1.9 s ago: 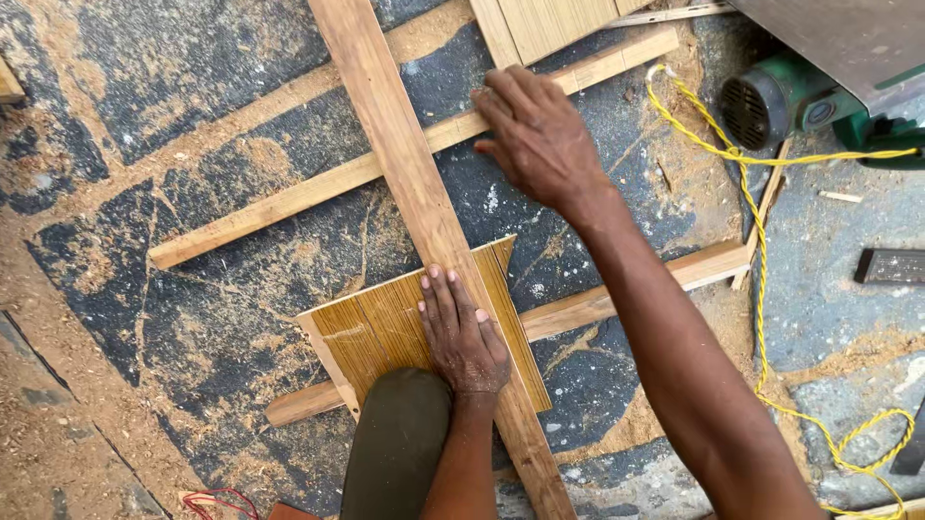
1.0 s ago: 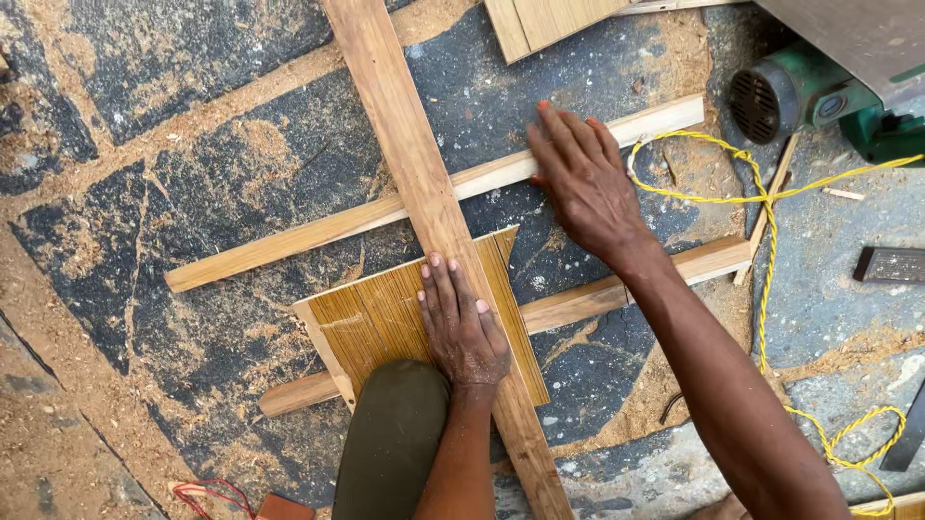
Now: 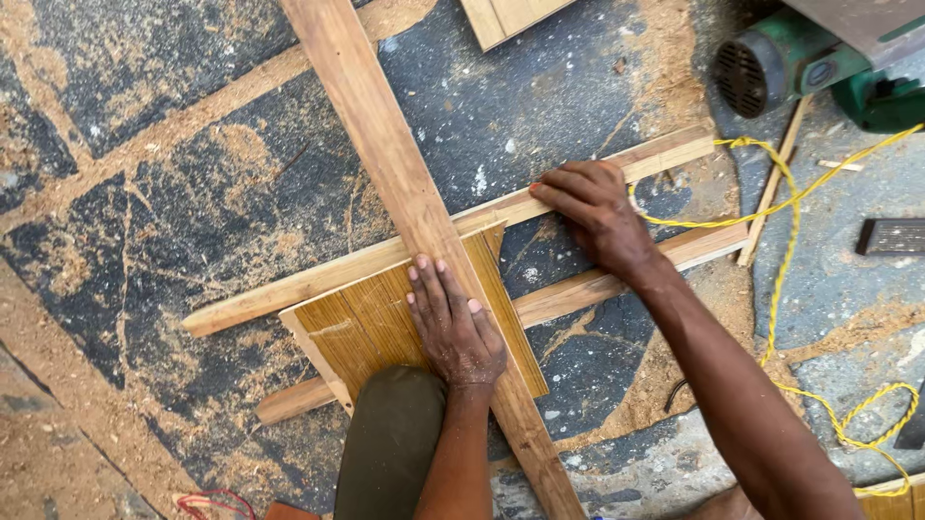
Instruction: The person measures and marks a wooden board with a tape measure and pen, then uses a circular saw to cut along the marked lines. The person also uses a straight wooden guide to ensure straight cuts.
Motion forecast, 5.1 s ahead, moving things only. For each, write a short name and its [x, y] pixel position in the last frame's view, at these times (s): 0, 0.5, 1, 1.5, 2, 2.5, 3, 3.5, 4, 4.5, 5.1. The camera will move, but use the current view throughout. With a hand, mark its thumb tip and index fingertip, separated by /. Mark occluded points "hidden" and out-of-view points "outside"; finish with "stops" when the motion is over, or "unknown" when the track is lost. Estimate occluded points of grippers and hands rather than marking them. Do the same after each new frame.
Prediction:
green circular saw: [817, 58] [817, 58] [843, 64] [888, 31] [743, 419] [669, 458] [672, 444] [626, 353] [586, 268] [639, 28] outside
left hand: [470, 295]/[438, 255] [468, 291]/[439, 250] [470, 294]/[443, 254] [472, 293]/[444, 252] [472, 296]/[444, 253] [479, 297]/[445, 253] [480, 296]/[448, 253] [479, 296]/[450, 253] [480, 291]/[450, 246] [481, 278]/[448, 233] [475, 273]/[444, 232]
right hand: [553, 206]/[532, 187] [624, 224]/[625, 206] outside outside outside/[759, 492] outside/[685, 505] [646, 519]/[672, 486] [608, 415]/[634, 398] [588, 324]/[608, 311] [751, 30]/[721, 31] outside

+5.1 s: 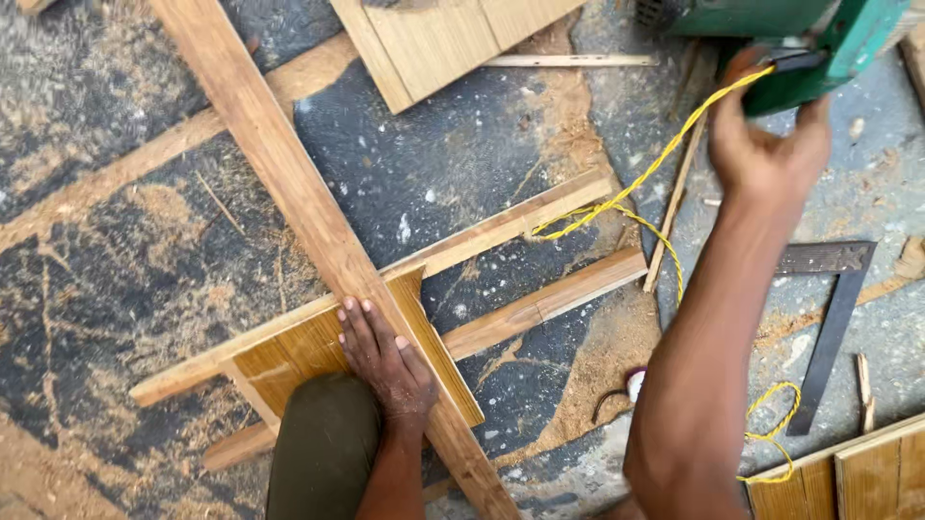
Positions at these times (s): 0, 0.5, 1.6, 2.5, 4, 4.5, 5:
wood-grain laminated board: [347, 368] [347, 368] [347, 368] [236, 422] [361, 342] [330, 361] [333, 385]
green circular saw: [788, 29] [838, 111] stops
small wood offcut: [410, 282] [447, 135] hidden hidden hidden hidden hidden
left hand: [397, 334]/[366, 297] [398, 326]/[368, 285] [344, 505]/[355, 479] outside [280, 426]/[277, 413] [319, 419]/[322, 407] [316, 411]/[322, 401]
right hand: [808, 45]/[805, 39] [464, 220]/[482, 189] [564, 418]/[566, 370] [448, 412]/[435, 390] [561, 416]/[574, 397] [555, 403]/[571, 386] [638, 430]/[672, 412]

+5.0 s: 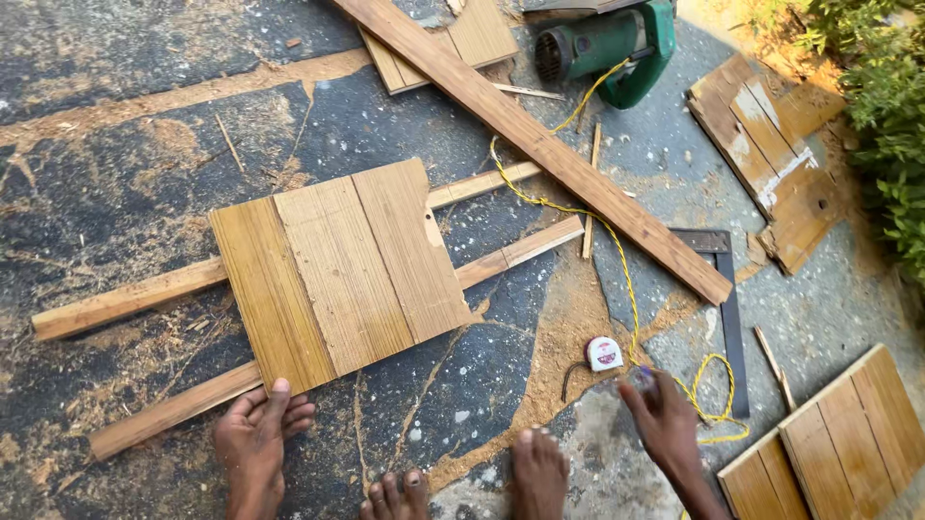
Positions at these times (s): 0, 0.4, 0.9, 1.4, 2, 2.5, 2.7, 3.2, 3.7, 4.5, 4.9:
white and purple tape measure: [604, 354] [607, 359] [566, 354] [460, 362] [397, 192] [411, 157] [427, 160] [442, 178] [458, 193] [469, 210] [444, 208]
blue-capped ballpoint pen: [646, 377] [600, 337] [571, 346] [489, 365] [456, 226] [447, 200] [455, 201] [456, 213] [460, 218] [462, 212] [456, 177]
left hand: [284, 381]/[288, 384] [300, 404]/[294, 427] [404, 416]/[397, 432] [429, 383]/[435, 371] [191, 296]/[179, 287] [331, 236]/[309, 206] [362, 246]/[338, 225] [414, 277]/[369, 221] [439, 306]/[393, 235] [426, 286]/[434, 232] [433, 285]/[431, 233]
right hand: [598, 381]/[619, 367] [589, 349]/[616, 340] [559, 369]/[589, 350] [476, 373]/[480, 346] [442, 238]/[454, 226] [435, 206]/[447, 198] [444, 211]/[457, 206] [446, 219]/[457, 213] [450, 224]/[459, 218] [449, 227]/[461, 218] [435, 177]/[423, 199]

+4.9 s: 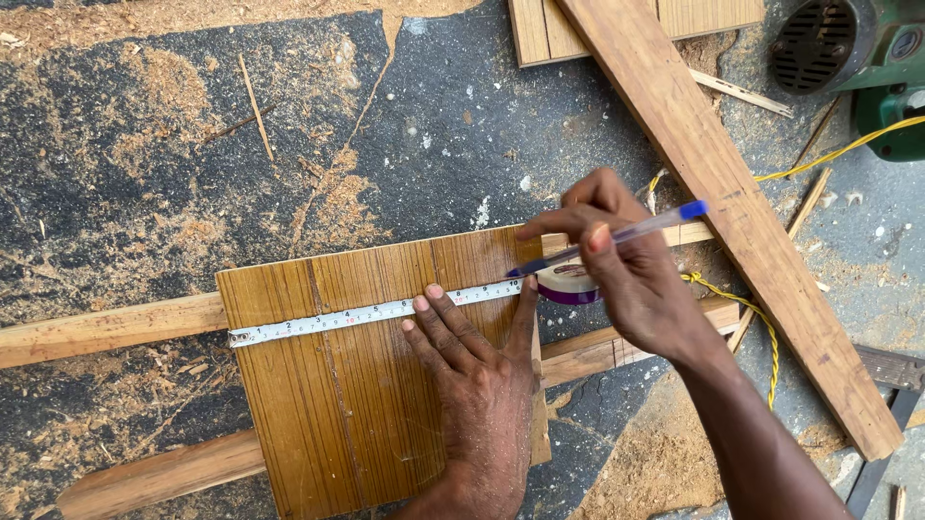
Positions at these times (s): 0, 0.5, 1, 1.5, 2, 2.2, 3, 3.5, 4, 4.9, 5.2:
white and purple tape measure: [568, 282] [550, 277] [613, 351] [613, 358] [602, 363] [611, 355] [619, 356] [620, 353] [619, 353] [640, 288] [618, 291]
blue-capped ballpoint pen: [610, 238] [567, 259] [628, 345] [629, 355] [614, 357] [623, 352] [632, 351] [631, 346] [632, 346] [656, 280] [633, 284]
left hand: [502, 350]/[525, 275] [487, 326]/[515, 268] [554, 510]/[521, 431] [550, 516]/[531, 444] [546, 505]/[506, 434] [541, 486]/[508, 430] [545, 496]/[513, 430] [550, 503]/[517, 431] [550, 506]/[518, 434] [529, 460]/[511, 429] [542, 455]/[511, 411]
right hand: [577, 234]/[536, 238] [527, 279]/[552, 261] [578, 340]/[596, 333] [575, 353]/[595, 347] [572, 351]/[592, 348] [572, 355]/[593, 343] [585, 349]/[605, 339] [586, 346]/[604, 338] [583, 347]/[604, 337] [601, 277]/[623, 278] [577, 275]/[601, 273]

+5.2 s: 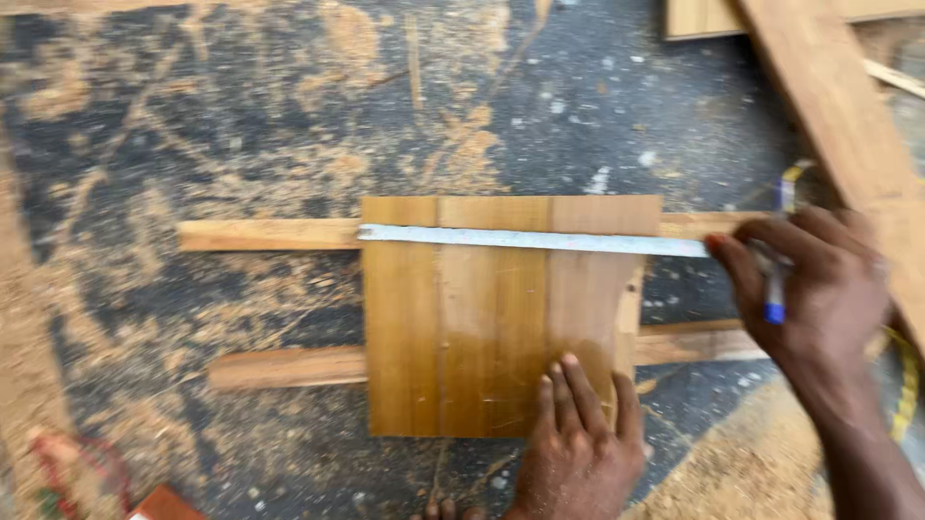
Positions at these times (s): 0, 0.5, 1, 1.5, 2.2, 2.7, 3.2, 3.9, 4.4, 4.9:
white and purple tape measure: [759, 257] [759, 257] [693, 242] [693, 242] [693, 242] [693, 242] [693, 242] [760, 277] [754, 407] [752, 472]
blue-capped ballpoint pen: [779, 253] [781, 253] [748, 251] [710, 230] [696, 234] [696, 236] [692, 236] [780, 266] [772, 398] [766, 463]
left hand: [638, 410]/[611, 363] [601, 303]/[645, 229] [601, 306]/[645, 234] [602, 300]/[635, 228] [596, 304]/[630, 238] [598, 300]/[631, 235] [600, 299]/[629, 235] [616, 336]/[639, 240] [589, 484]/[596, 425] [556, 491]/[601, 437]
right hand: [712, 236]/[740, 239] [711, 244]/[737, 238] [710, 216]/[689, 195] [662, 234]/[638, 223] [650, 236]/[633, 225] [645, 234]/[631, 226] [646, 219]/[630, 223] [707, 255]/[741, 249] [701, 396]/[730, 383] [699, 454]/[728, 446]

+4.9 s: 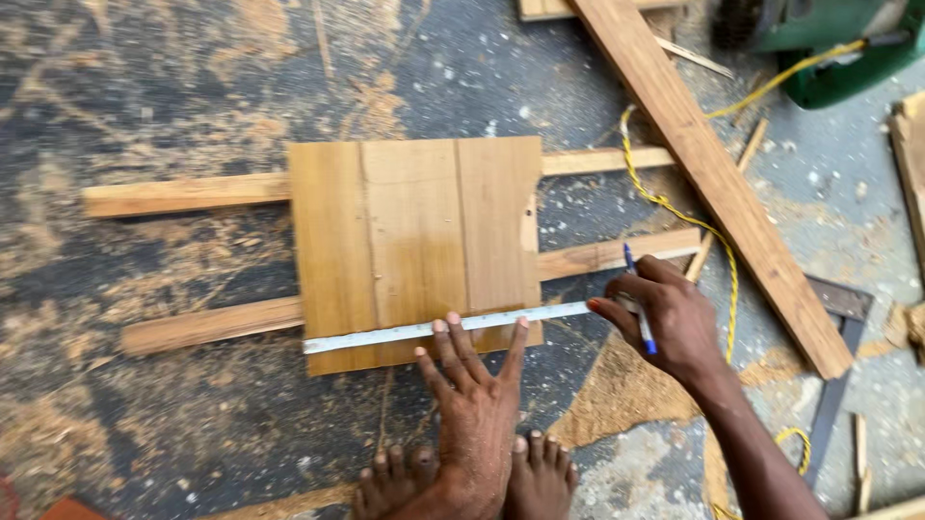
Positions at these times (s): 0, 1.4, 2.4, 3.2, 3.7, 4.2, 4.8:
reddish wooden batten: [419, 289] [419, 289] [419, 289] [419, 289] [419, 289] [419, 289] [411, 264]
white and purple tape measure: [630, 306] hidden hidden hidden [560, 307] [597, 364] hidden
blue-capped ballpoint pen: [639, 299] [574, 323] [566, 318] [564, 321] [565, 316] [611, 318] [581, 266]
left hand: [489, 384]/[516, 314] [518, 373]/[515, 316] [521, 369]/[520, 311] [523, 369]/[523, 312] [506, 363]/[519, 292] [301, 303]/[246, 227] [305, 364]/[262, 245]
right hand: [592, 307]/[613, 301] [536, 323]/[522, 311] [529, 315]/[522, 308] [530, 314]/[520, 309] [546, 321]/[542, 288] [571, 341]/[590, 288] [581, 266]/[566, 242]

